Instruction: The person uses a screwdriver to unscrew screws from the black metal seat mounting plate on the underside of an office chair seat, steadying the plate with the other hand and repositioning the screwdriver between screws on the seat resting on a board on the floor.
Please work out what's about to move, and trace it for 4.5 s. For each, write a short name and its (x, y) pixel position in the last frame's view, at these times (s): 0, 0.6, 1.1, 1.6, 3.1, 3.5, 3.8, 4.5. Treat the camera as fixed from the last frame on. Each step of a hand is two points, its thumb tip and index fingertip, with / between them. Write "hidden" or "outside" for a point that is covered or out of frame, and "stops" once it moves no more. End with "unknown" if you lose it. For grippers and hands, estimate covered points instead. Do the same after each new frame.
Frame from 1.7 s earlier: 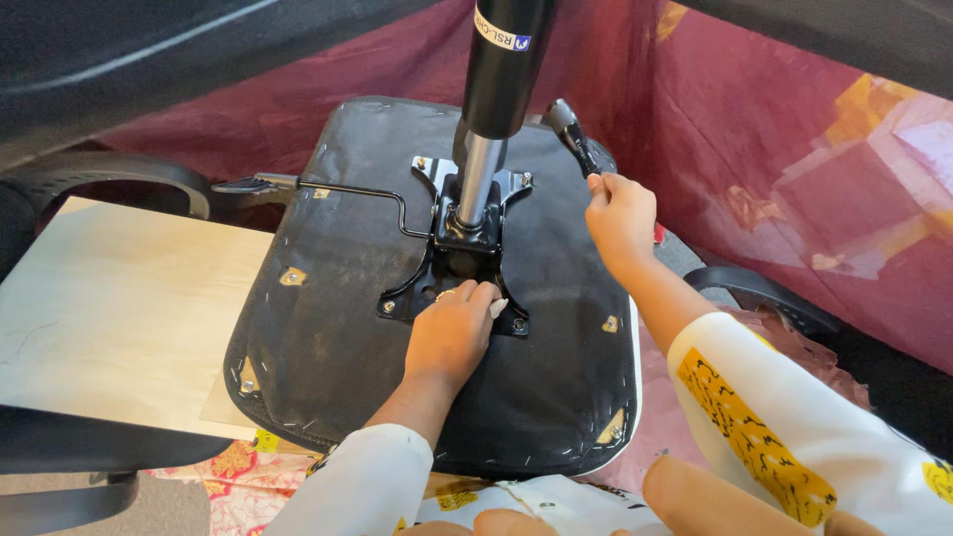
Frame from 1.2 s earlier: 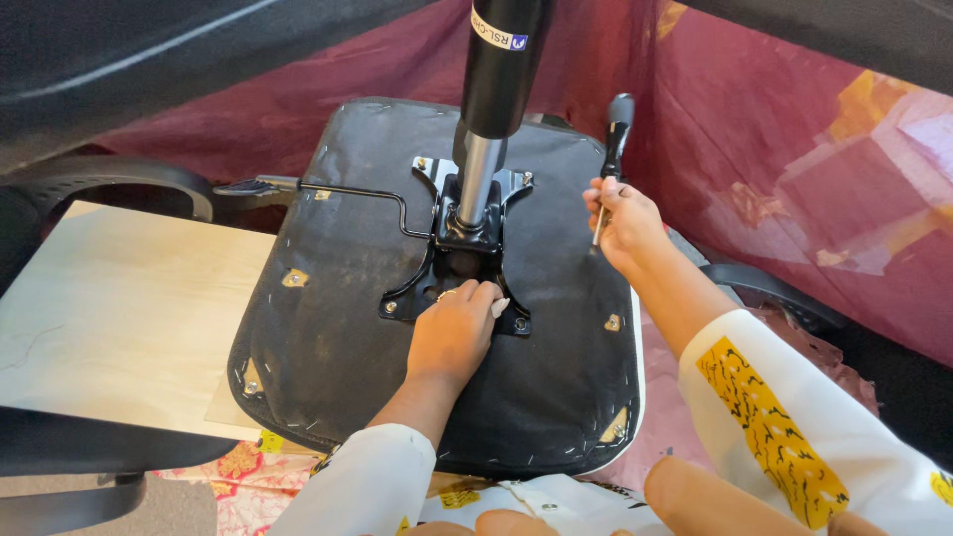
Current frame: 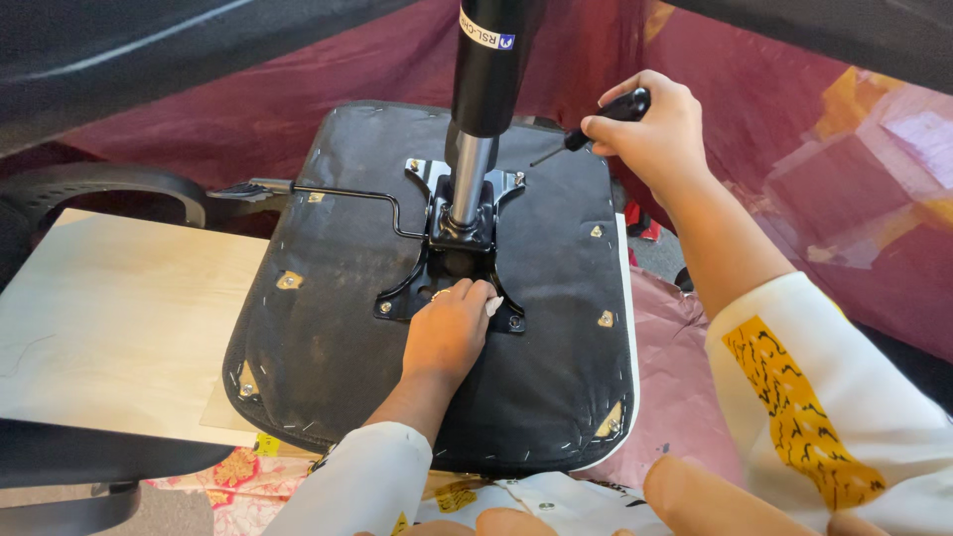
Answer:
black-handled screwdriver: (590, 131) (578, 126) (578, 128) (564, 117) (558, 113) (557, 125) (557, 118) (579, 134)
right hand: (592, 125)/(609, 104) (581, 113)/(596, 96) (582, 113)/(596, 101) (562, 86)/(580, 75) (572, 103)/(565, 86) (555, 111)/(575, 88) (565, 125)/(568, 98) (594, 135)/(629, 120)

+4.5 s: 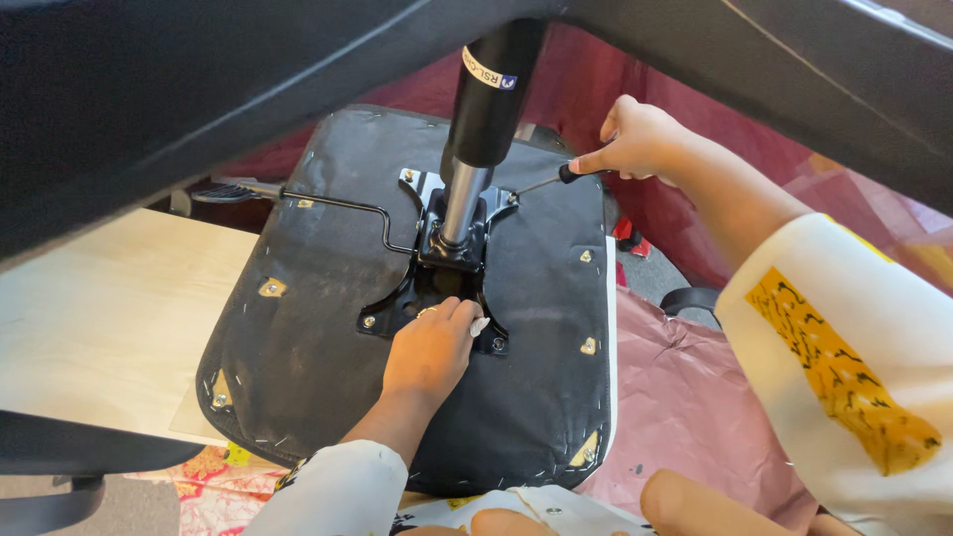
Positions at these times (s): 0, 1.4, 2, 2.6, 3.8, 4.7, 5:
black-handled screwdriver: (570, 171) (551, 161) (561, 159) (556, 156) (573, 211) (574, 173) (551, 203)
right hand: (585, 174)/(619, 163) (555, 162)/(578, 147) (575, 168)/(586, 159) (560, 139)/(575, 143) (561, 222)/(583, 210) (583, 191)/(575, 158) (567, 220)/(553, 195)

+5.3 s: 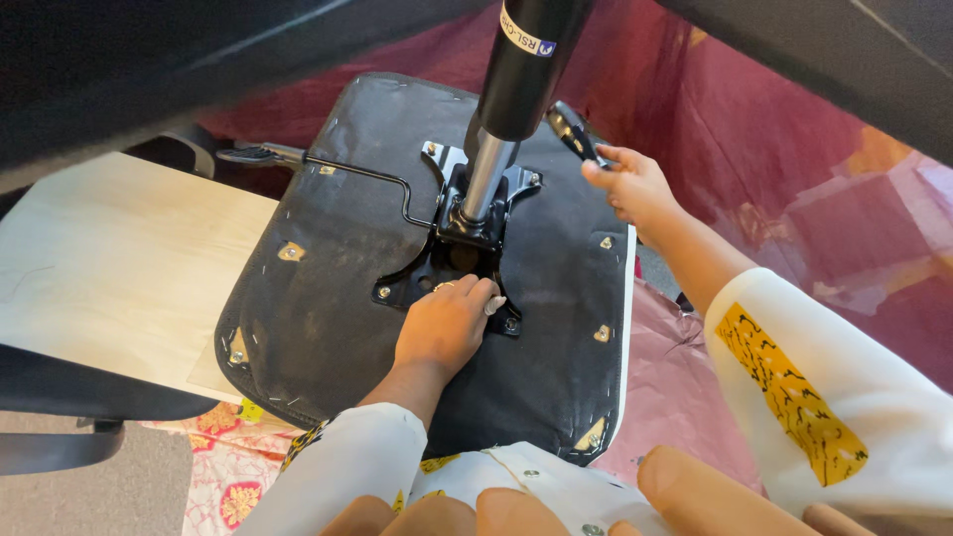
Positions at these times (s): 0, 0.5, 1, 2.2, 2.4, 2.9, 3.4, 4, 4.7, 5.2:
black-handled screwdriver: (593, 155) (618, 136) (607, 130) (603, 119) (603, 121) (600, 121) (593, 133) (589, 131) stops
right hand: (588, 172)/(597, 153) (593, 136)/(595, 127) (582, 132)/(584, 127) (581, 113)/(589, 116) (581, 114)/(591, 120) (583, 108)/(590, 123) (601, 99)/(635, 88) (597, 122)/(608, 102) (577, 114)/(608, 91) (591, 135)/(597, 89)

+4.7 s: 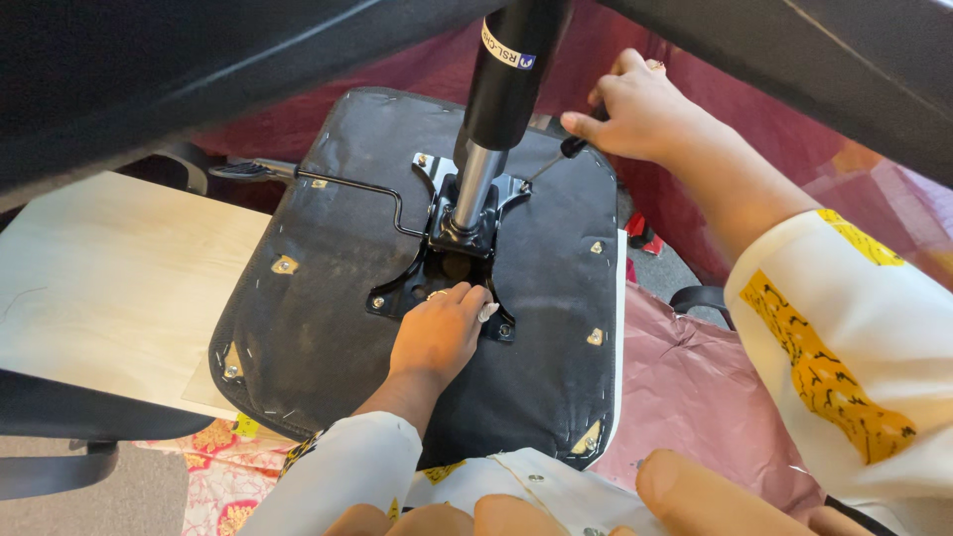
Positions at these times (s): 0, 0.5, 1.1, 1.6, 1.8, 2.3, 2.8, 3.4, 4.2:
black-handled screwdriver: (575, 144) (569, 144) (559, 141) (565, 143) (575, 148) (570, 150) (574, 150) (575, 160) (574, 166)
right hand: (562, 121)/(591, 98) (576, 142)/(580, 96) (565, 129)/(563, 112) (578, 142)/(565, 112) (577, 127)/(588, 121) (569, 130)/(583, 123) (583, 133)/(591, 119) (579, 124)/(598, 131) (569, 147)/(595, 121)

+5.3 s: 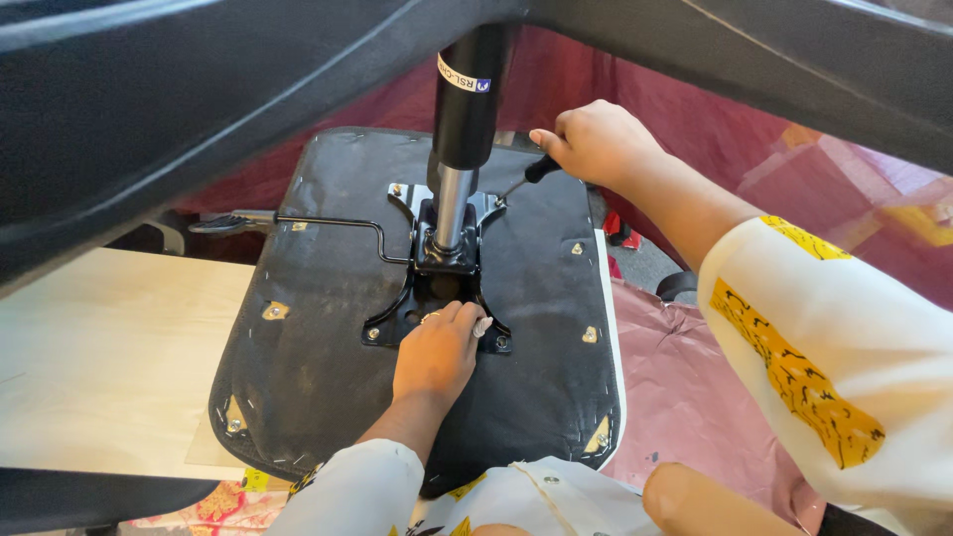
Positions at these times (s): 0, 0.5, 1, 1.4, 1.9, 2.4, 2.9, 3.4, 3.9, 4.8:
right hand: (536, 139)/(567, 150) (524, 138)/(541, 131) (542, 142)/(547, 130) (539, 156)/(531, 124) (529, 149)/(539, 117) (541, 146)/(541, 95) (518, 141)/(547, 123) (528, 147)/(534, 119) (542, 155)/(540, 132) (537, 134)/(558, 139)

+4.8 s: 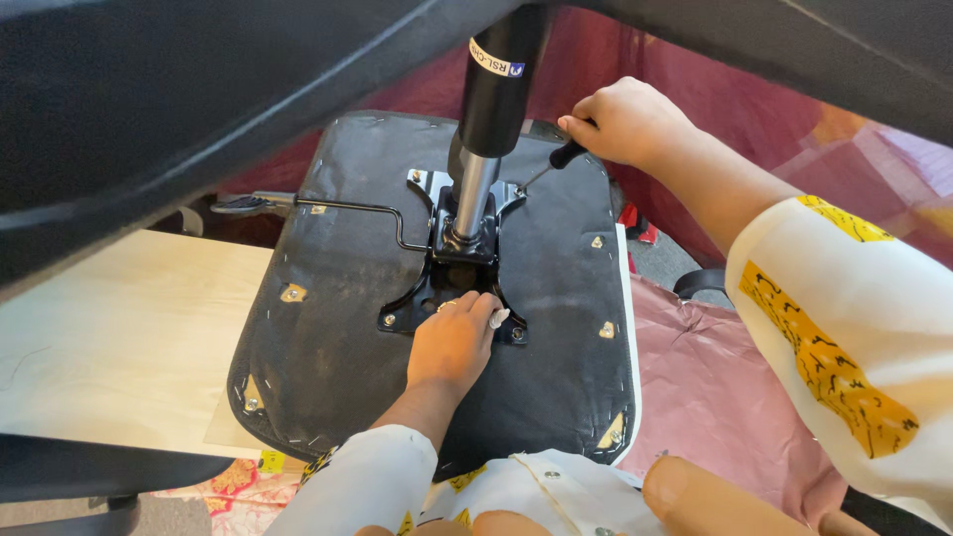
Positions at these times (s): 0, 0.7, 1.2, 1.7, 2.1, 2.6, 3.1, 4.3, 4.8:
black-handled screwdriver: (563, 155) (566, 163) (570, 166) (557, 166) (557, 171) (557, 157) (560, 163) (546, 272) (474, 272)
upside-down black office chair: (462, 261) (462, 261) (462, 261) (462, 261) (462, 261) (462, 261) (462, 261) (465, 297) (392, 287)
left hand: (495, 318)/(491, 314) (493, 319)/(488, 315) (494, 318)/(491, 315) (493, 320)/(491, 315) (492, 319)/(489, 315) (493, 317)/(490, 313) (492, 317)/(489, 312) (428, 44)/(351, 88) (350, 12)/(307, 49)
right hand: (561, 126)/(582, 131) (572, 147)/(579, 141) (586, 175)/(586, 139) (571, 162)/(568, 154) (576, 144)/(585, 166) (579, 161)/(564, 146) (575, 136)/(588, 156) (572, 287)/(567, 275) (480, 287)/(506, 261)

